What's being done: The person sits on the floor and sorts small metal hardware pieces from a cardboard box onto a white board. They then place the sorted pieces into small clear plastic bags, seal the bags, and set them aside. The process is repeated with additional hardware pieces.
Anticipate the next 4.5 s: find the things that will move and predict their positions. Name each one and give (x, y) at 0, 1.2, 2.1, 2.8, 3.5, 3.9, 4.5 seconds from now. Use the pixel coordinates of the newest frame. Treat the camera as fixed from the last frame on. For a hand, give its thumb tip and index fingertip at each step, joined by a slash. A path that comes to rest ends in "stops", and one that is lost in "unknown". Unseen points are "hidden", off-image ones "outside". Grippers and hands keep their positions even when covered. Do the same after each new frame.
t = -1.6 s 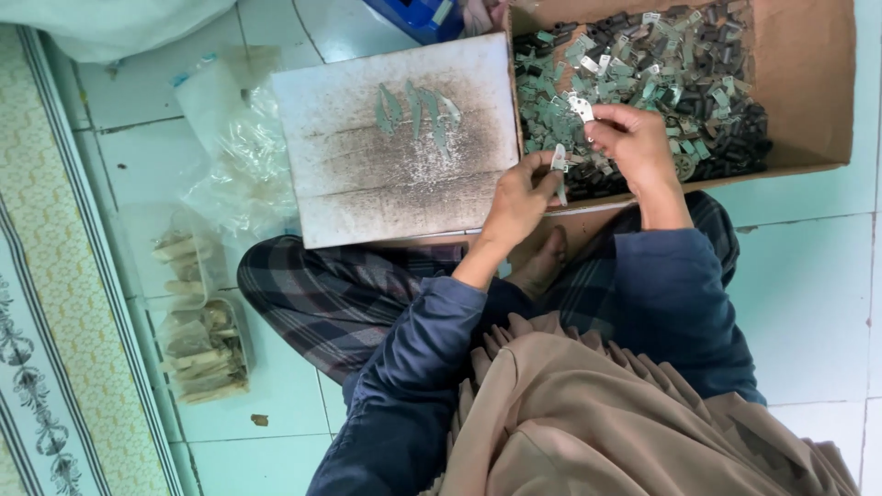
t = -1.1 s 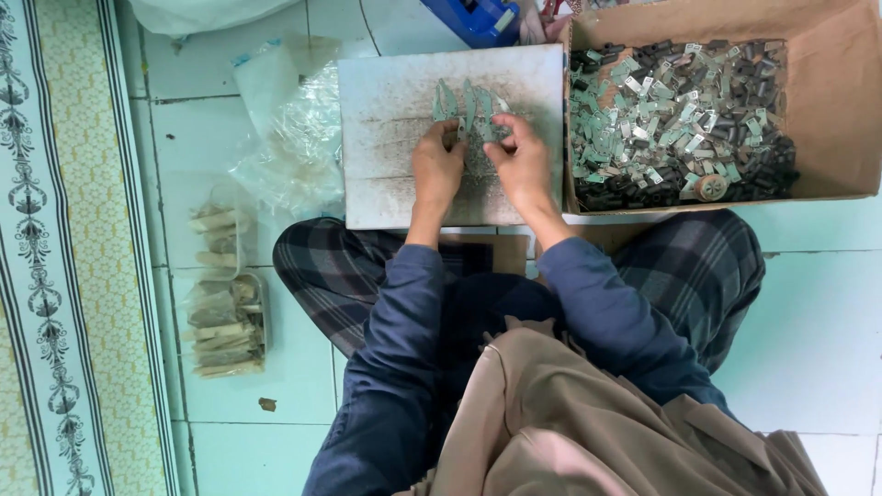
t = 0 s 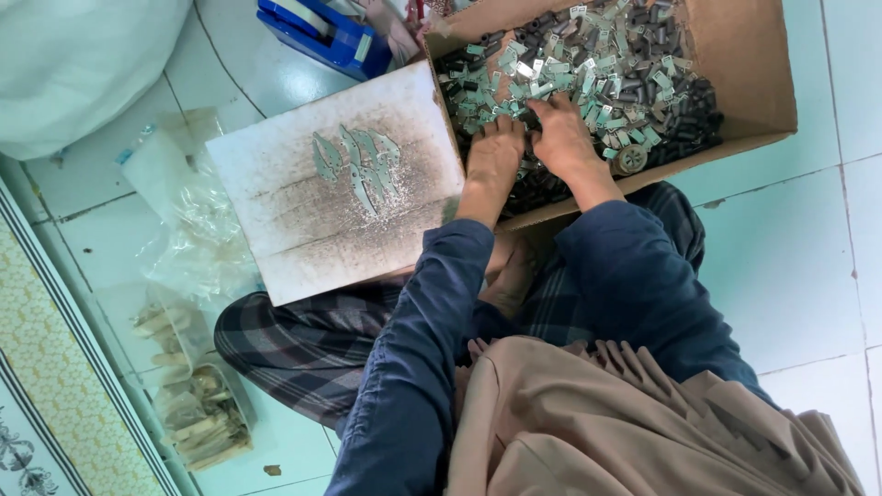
pointed flat metal piece: hidden hidden (479, 56) (468, 55) stops
left hand: (503, 146)/(510, 132) (492, 72)/(490, 52) (487, 75)/(478, 49) (479, 72)/(468, 45) (477, 74)/(463, 50) stops
right hand: (540, 132)/(532, 99) (507, 157)/(485, 134) (509, 131)/(493, 93) (511, 122)/(480, 95) (578, 90)/(566, 66) (514, 109)/(489, 81) (505, 116)/(501, 97)

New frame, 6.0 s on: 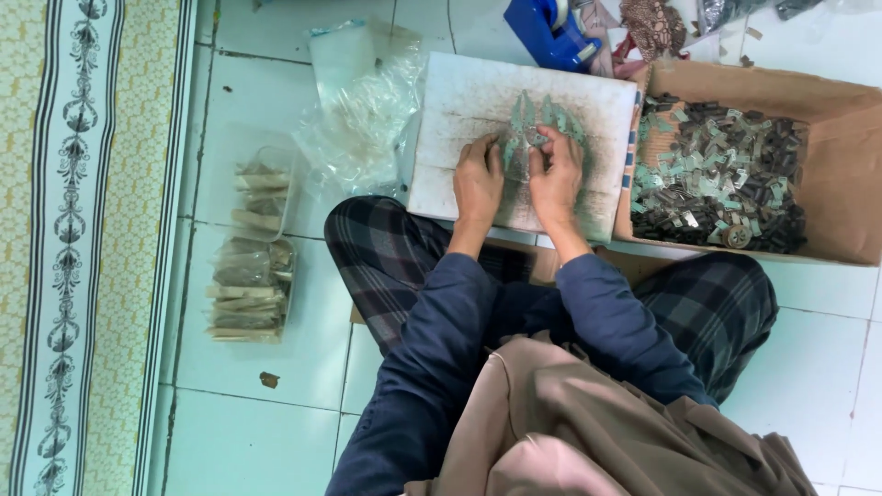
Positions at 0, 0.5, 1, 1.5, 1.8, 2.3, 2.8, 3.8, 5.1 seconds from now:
small clear plastic bag: hidden hidden hidden (311, 73) (374, 156) (437, 186) (475, 197) (499, 199) (498, 165)
left hand: (492, 145)/(492, 136) (343, 153)/(336, 134) (388, 148)/(376, 126) (323, 124)/(327, 114) (400, 175)/(393, 143) (405, 225)/(415, 210) (435, 200)/(415, 168) (488, 166)/(487, 161) (466, 128)/(492, 152)
right hand: (531, 150)/(537, 130) (382, 154)/(374, 147) (386, 158)/(377, 157) (395, 160)/(382, 158) (425, 130)/(417, 120) (515, 162)/(501, 129) (510, 213)/(504, 177) (567, 135)/(574, 132) (564, 147)/(574, 138)

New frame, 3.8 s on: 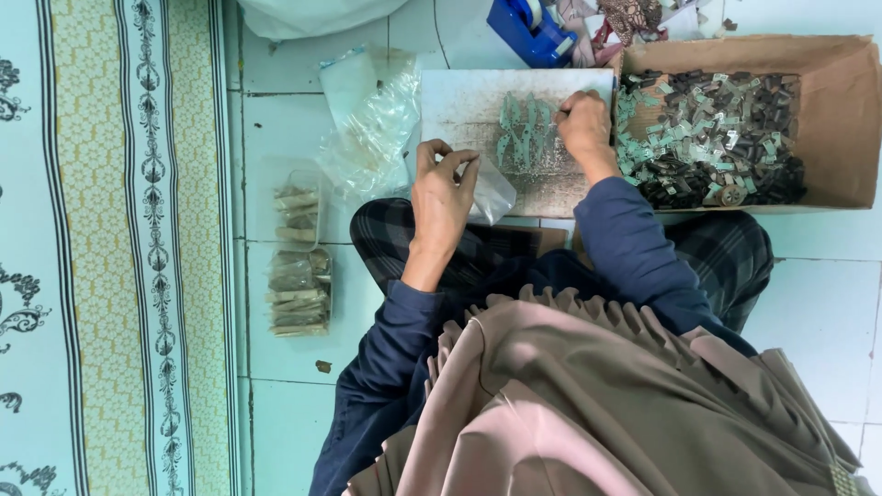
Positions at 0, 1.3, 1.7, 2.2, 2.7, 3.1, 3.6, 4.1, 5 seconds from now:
small clear plastic bag: (485, 190) (475, 163) (464, 164) (489, 144) (483, 154) (485, 159) (487, 134) (478, 152) (497, 138)
left hand: (471, 163)/(470, 159) (445, 136)/(468, 153) (432, 143)/(455, 151) (450, 148)/(473, 117) (446, 165)/(463, 131) (450, 163)/(466, 133) (449, 143)/(468, 104) (445, 156)/(458, 126) (453, 158)/(473, 111)
right hand: (556, 116)/(563, 112) (551, 130)/(559, 120) (551, 135)/(559, 125) (514, 118)/(516, 110) (544, 115)/(552, 103) (543, 109)/(549, 86) (534, 93)/(531, 83) (539, 146)/(545, 139) (539, 123)/(541, 112)

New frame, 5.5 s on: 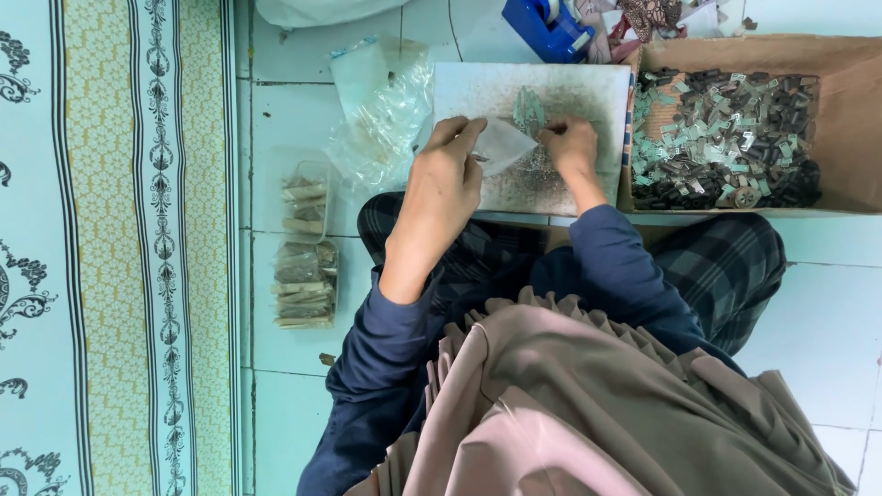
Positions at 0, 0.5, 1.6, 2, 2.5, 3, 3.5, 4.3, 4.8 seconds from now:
left hand: (465, 158)/(482, 122) (470, 151)/(486, 116) (463, 150)/(478, 113) (461, 146)/(475, 104) (462, 155)/(472, 123) (461, 153)/(475, 116) (458, 152)/(474, 106) (464, 146)/(478, 105) (465, 147)/(479, 101)
right hand: (543, 133)/(545, 129) (526, 115)/(529, 104) (557, 88)/(562, 71) (551, 95)/(550, 87) (527, 145)/(536, 138) (544, 99)/(557, 79) (527, 137)/(531, 125) (550, 101)/(563, 76) (539, 93)/(542, 88)

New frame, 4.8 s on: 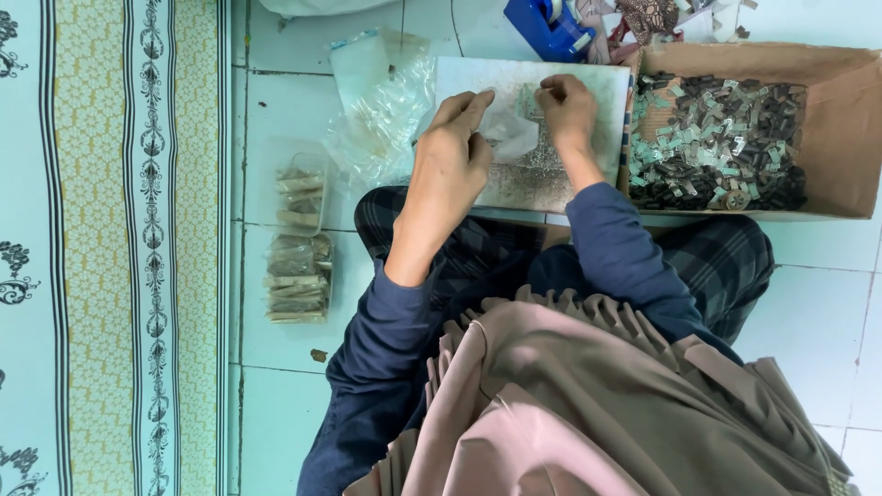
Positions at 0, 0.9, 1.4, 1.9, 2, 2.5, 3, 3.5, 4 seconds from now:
small clear plastic bag: (509, 135) (507, 128) (510, 117) (512, 125) (503, 121) (503, 118) (496, 123) (504, 131) (517, 180)
left hand: (471, 138)/(486, 93) (474, 134)/(485, 92) (473, 132)/(487, 83) (478, 133)/(491, 88) (473, 131)/(483, 91) (468, 129)/(480, 85) (464, 102)/(467, 73) (436, 152)/(442, 132) (526, 170)/(528, 141)
right hand: (539, 91)/(542, 87) (544, 89)/(552, 71) (519, 113)/(524, 100) (518, 117)/(527, 99) (525, 110)/(530, 93) (533, 104)/(528, 75) (488, 118)/(486, 111) (517, 154)/(515, 148) (532, 205)/(526, 197)

